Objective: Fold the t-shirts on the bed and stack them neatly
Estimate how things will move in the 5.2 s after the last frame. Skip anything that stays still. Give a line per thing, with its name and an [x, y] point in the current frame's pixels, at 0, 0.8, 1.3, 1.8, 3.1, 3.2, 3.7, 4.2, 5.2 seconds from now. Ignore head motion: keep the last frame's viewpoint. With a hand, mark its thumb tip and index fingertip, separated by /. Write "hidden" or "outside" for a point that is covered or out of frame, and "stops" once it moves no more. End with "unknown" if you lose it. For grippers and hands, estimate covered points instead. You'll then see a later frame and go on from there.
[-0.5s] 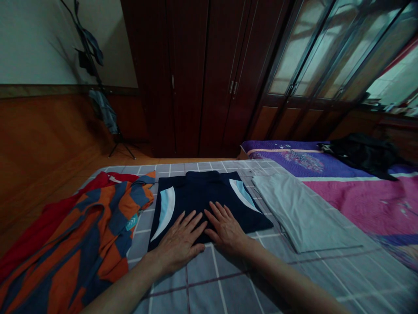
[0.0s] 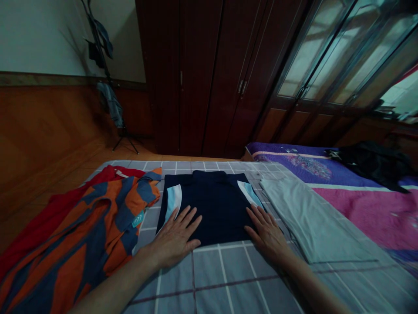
navy t-shirt: [212, 208] [213, 208] [202, 203] [190, 199] [192, 214] [192, 214] [190, 211] [190, 211] [196, 210]
left hand: [198, 241]/[204, 218] [202, 241]/[203, 216] [179, 198]/[178, 191] [163, 189]/[167, 189] [170, 205]/[164, 186] [170, 205]/[164, 186] [162, 215]/[164, 191] [190, 229]/[194, 206] [195, 238]/[197, 212]
right hand: [246, 227]/[246, 210] [261, 215]/[269, 223] unknown

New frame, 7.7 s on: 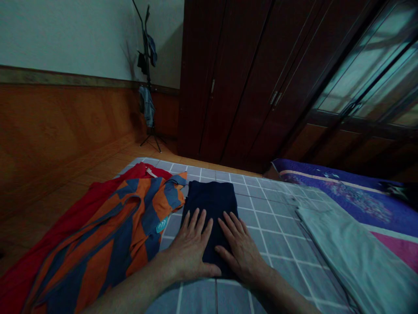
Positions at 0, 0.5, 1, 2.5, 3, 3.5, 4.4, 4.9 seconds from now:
navy t-shirt: [213, 222] [213, 222] [211, 228] [246, 253] [250, 254] [256, 256] outside [412, 285]
left hand: [218, 274]/[213, 221] [220, 276]/[214, 221] [194, 216]/[191, 199] unknown
right hand: [216, 247]/[217, 220] [233, 247]/[240, 227] [242, 246]/[242, 243] [303, 276]/[293, 278] unknown

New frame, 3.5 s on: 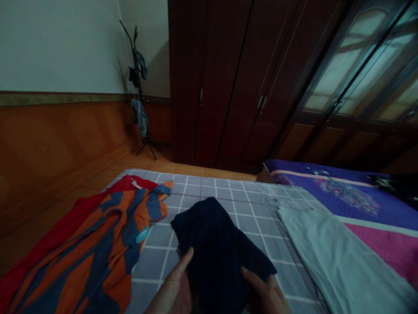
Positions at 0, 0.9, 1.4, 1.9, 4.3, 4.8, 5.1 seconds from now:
navy t-shirt: [220, 257] outside [392, 286] [392, 289] [341, 285] stops
orange and blue striped t-shirt: [98, 249] [98, 249] [98, 249] [98, 249] [98, 249] [84, 272] [86, 276]
left hand: [198, 248]/[212, 252] [284, 230]/[283, 219] [300, 210]/[299, 212] [300, 223]/[289, 209] [277, 258]/[269, 229] [143, 221]/[145, 208] [139, 212]/[144, 211]
right hand: [241, 283]/[238, 263] outside [394, 312]/outside outside unknown

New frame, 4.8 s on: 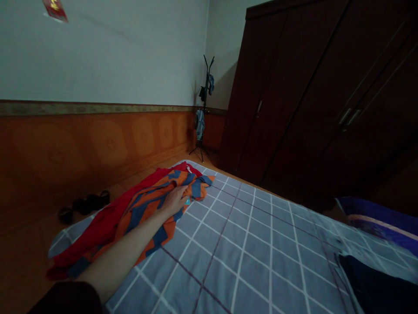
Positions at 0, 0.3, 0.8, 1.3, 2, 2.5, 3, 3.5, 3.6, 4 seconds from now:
orange and blue striped t-shirt: [153, 208] [151, 205] [174, 214] [188, 211] [194, 208] [204, 203] [202, 209] [215, 212] [217, 213] [222, 213]
left hand: [189, 195]/[192, 186] [189, 186]/[191, 187] [210, 214]/[211, 211] [209, 250]/[219, 244] [210, 236]/[218, 229] [190, 194]/[188, 185] [195, 201]/[196, 200] [201, 208]/[199, 204] [200, 205]/[198, 205] [196, 196]/[196, 199]

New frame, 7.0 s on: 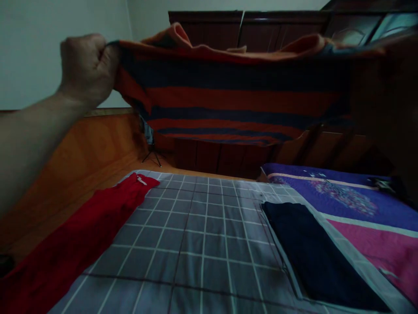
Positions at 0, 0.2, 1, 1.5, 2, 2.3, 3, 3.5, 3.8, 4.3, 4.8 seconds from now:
orange and blue striped t-shirt: [229, 96] [213, 172] [209, 221] [208, 234] [207, 240] [206, 242] [198, 233] stops
left hand: [118, 48]/[114, 67] [135, 171]/[135, 177] [118, 253]/[128, 246] [119, 280]/[130, 263] [120, 290]/[136, 286] unknown

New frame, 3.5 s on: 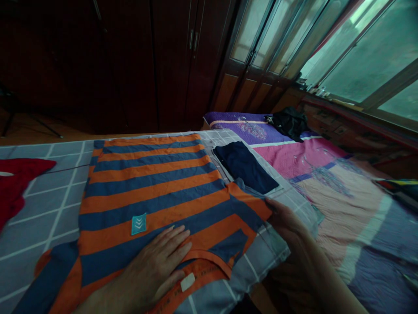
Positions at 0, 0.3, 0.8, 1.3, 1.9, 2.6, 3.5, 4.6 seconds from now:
orange and blue striped t-shirt: [157, 205] [157, 205] [155, 205] [157, 204] [156, 205] [156, 206] [162, 208] [172, 202]
left hand: [184, 272]/[196, 246] [185, 272]/[197, 247] [183, 271]/[196, 247] [183, 272]/[196, 248] [183, 271]/[196, 248] [183, 271]/[196, 248] [177, 269]/[189, 248] [47, 262]/[47, 239]
right hand: [262, 202]/[258, 201] [261, 204]/[256, 202] [219, 233]/[210, 225] [252, 229]/[244, 226] [254, 232]/[250, 230] [240, 219]/[230, 207] [212, 221]/[211, 195] [194, 199]/[190, 183]

